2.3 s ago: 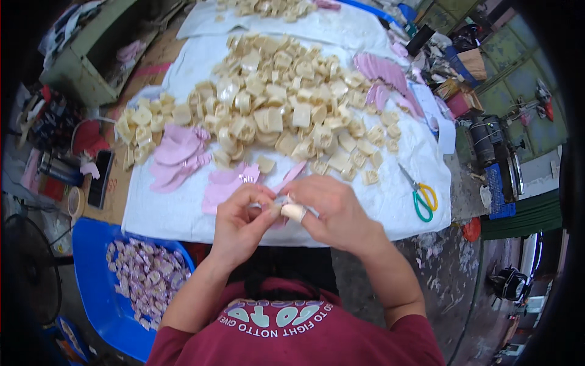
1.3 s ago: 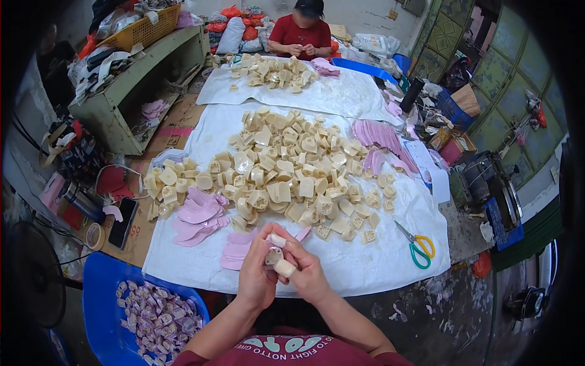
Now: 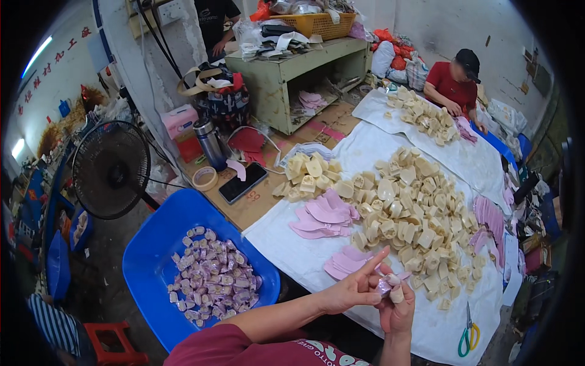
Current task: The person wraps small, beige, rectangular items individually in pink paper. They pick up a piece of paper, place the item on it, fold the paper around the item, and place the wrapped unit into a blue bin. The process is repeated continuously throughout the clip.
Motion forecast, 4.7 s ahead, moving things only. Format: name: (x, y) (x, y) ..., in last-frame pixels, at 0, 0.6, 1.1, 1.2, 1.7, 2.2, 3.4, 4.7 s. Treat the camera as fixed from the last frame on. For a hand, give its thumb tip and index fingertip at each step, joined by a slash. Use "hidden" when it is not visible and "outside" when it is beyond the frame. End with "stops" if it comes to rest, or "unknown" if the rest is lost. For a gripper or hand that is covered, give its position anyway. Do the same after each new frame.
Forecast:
beige plastic block: (387, 286) (380, 300) (387, 291) (386, 292) (383, 283) (384, 277) hidden hidden
pink glittery wrapping strip: (385, 285) (377, 305) (391, 284) (391, 284) (385, 275) (389, 272) hidden hidden
left hand: (380, 297)/(387, 250) (365, 301)/(393, 283) (385, 300)/(391, 280) (387, 299)/(388, 281) (388, 290)/(380, 276) (379, 274)/(383, 253) (370, 304)/(384, 288) (370, 280)/(378, 285)
right hand: (395, 286)/(386, 271) (396, 298)/(390, 293) (406, 286)/(400, 278) (407, 285)/(399, 278) (394, 281)/(392, 270) (391, 285)/(382, 282) (418, 306)/(396, 299) (411, 315)/(363, 288)

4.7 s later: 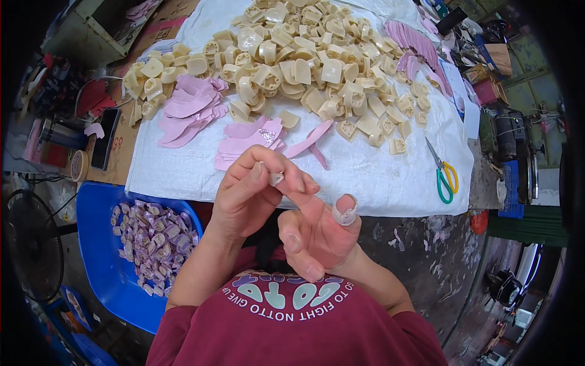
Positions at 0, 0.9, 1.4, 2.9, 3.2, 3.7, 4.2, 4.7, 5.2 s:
beige plastic block: (376, 138) (376, 138) (376, 138) (376, 138) (376, 138) (376, 138) (377, 139) (285, 189) (307, 179)
pink glittery wrapping strip: (319, 156) (319, 156) (390, 142) (317, 139) (326, 147) (325, 165) (301, 144) (307, 136) (273, 151)
left hand: (260, 165)/(279, 165) (265, 176)/(265, 159) (308, 155)/(313, 144) (285, 135)/(294, 116) (292, 147)/(302, 131) (293, 153)/(307, 150) (262, 134)/(279, 127) (269, 129)/(285, 119) (274, 148)/(299, 130)
right hand: (358, 190)/(266, 177) (327, 160)/(336, 137) (384, 154)/(389, 141) (336, 148)/(334, 135) (316, 153)/(329, 133) (335, 158)/(342, 139) (381, 143)/(384, 129) (296, 201)/(299, 175) (320, 188)/(333, 176)

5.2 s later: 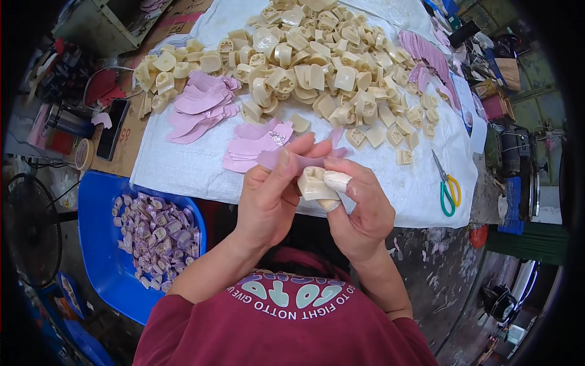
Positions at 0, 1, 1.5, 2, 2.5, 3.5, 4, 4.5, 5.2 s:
beige plastic block: (315, 185) (320, 174) (311, 188) (315, 178) (310, 177) (320, 193) (317, 170) (317, 175) (309, 188)
pink glittery wrapping strip: (294, 161) (312, 166) (303, 190) (309, 166) (299, 180) (334, 185) (327, 174) (327, 182) (309, 195)
left hand: (286, 152)/(310, 135) (304, 174)/(312, 165) (305, 184)/(302, 182) (305, 173)/(307, 167) (298, 190)/(297, 177) (300, 207)/(308, 199) (311, 178)/(312, 175) (310, 181)/(311, 175) (309, 186)/(305, 184)
right hand: (327, 194)/(342, 184) (329, 187)/(332, 178) (329, 193)/(328, 186) (306, 187)/(316, 181) (319, 194)/(327, 169) (347, 190)/(331, 175) (329, 187)/(329, 162) (339, 183)/(325, 167) (328, 186)/(329, 180)

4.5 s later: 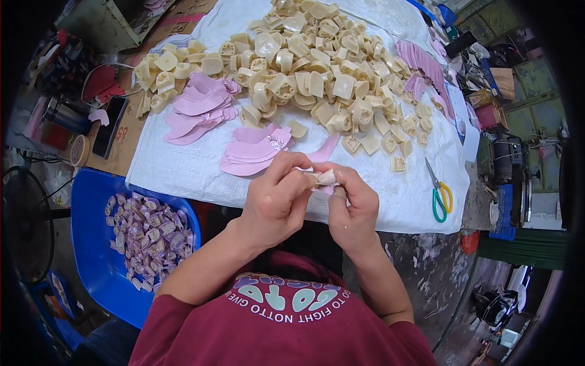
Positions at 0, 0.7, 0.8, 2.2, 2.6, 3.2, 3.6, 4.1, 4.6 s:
beige plastic block: (316, 180) (308, 193) (308, 196) (296, 174) (308, 178) (309, 192) (311, 186) (313, 170) (308, 171)
pink glittery wrapping strip: (324, 188) (307, 200) (307, 205) (296, 169) (300, 173) (305, 197) (313, 174) (310, 158) (312, 162)
left hand: (308, 186)/(310, 180) (307, 191)/(304, 189) (310, 195)/(307, 191) (290, 152)/(291, 128) (300, 183)/(293, 132) (296, 199)/(323, 154) (309, 198)/(309, 171) (323, 179)/(303, 161) (307, 174)/(303, 150)
right hand: (336, 188)/(323, 173) (326, 192)/(327, 186) (323, 196)/(325, 191) (292, 182)/(292, 151) (309, 189)/(304, 149) (327, 182)/(317, 178) (333, 176)/(322, 167) (330, 157)/(319, 145) (322, 171)/(313, 151)

